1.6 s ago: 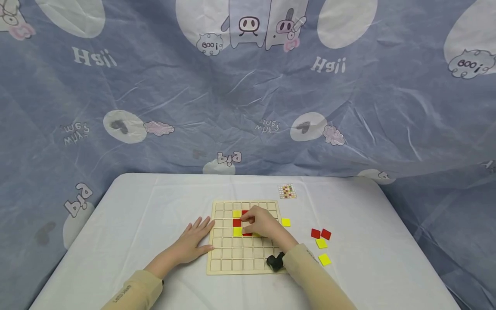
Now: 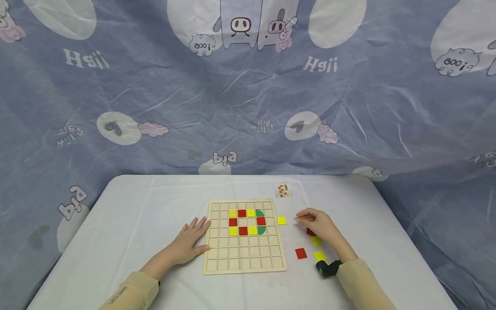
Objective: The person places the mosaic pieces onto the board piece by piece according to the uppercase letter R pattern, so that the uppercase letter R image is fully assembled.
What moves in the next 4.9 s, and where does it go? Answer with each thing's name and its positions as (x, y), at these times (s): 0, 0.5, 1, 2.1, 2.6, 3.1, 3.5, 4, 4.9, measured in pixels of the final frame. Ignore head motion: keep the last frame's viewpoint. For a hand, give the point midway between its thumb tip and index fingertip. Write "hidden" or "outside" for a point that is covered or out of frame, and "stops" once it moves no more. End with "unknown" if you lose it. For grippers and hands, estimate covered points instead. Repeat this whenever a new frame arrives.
red square tile: hidden (321, 231) (322, 229) (233, 240) stops
yellow square tile: (281, 220) (281, 220) (281, 220) (281, 220) (281, 220) (281, 221) (281, 221) (282, 220) (245, 239)
right hand: (303, 220) (324, 227) (326, 232) (239, 239) (237, 241) (274, 214) (287, 217) (288, 222) (251, 238)

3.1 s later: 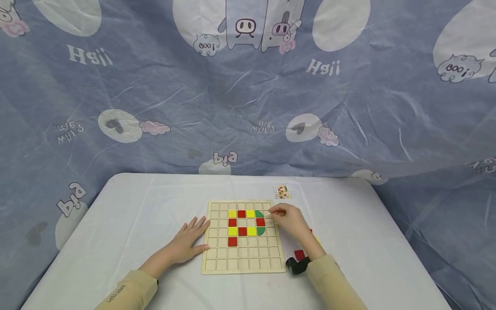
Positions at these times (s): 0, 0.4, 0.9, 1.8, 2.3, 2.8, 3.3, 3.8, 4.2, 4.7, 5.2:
yellow square tile: (281, 222) (281, 222) (282, 221) (245, 239) (232, 251) stops
red square tile: (299, 255) (299, 255) (299, 255) (299, 255) (299, 255) (299, 255) (299, 255) (299, 255) (299, 254) (300, 254) (269, 250)
right hand: (274, 215) (287, 218) (288, 223) (251, 239) (238, 251) (237, 252) (249, 246) (294, 242) (305, 256) (304, 257) (273, 252)

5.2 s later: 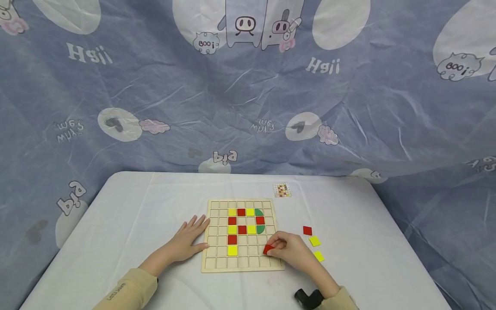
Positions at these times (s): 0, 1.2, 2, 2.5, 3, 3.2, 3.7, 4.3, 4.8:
red square tile: (268, 249) (232, 261) stops
yellow square tile: (315, 241) (315, 241) (314, 241) (314, 240) (313, 239) (312, 240) (277, 233) (243, 239) (243, 240)
right hand: (272, 251) (236, 262) (298, 231) (320, 238) (320, 241) (319, 242) (283, 233) (249, 238) (249, 239)

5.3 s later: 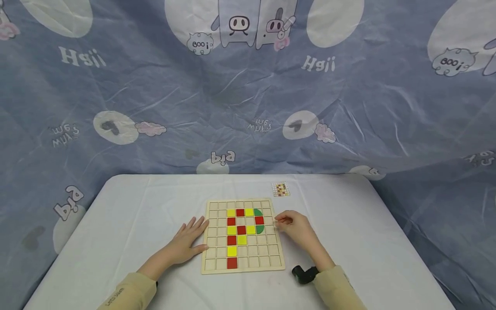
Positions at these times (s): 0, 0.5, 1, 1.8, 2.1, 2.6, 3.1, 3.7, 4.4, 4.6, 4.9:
red square tile: (307, 228) (306, 228) (308, 228) (263, 240) (254, 248) stops
yellow square tile: (318, 255) (318, 255) (318, 255) (318, 255) (318, 255) (318, 255) (318, 255) (317, 256) (313, 252) (306, 248) (283, 249)
right hand: (281, 223) (310, 229) (310, 231) (267, 239) (258, 247) (256, 249) (276, 237) (320, 247) (315, 254) (309, 249) (288, 248)

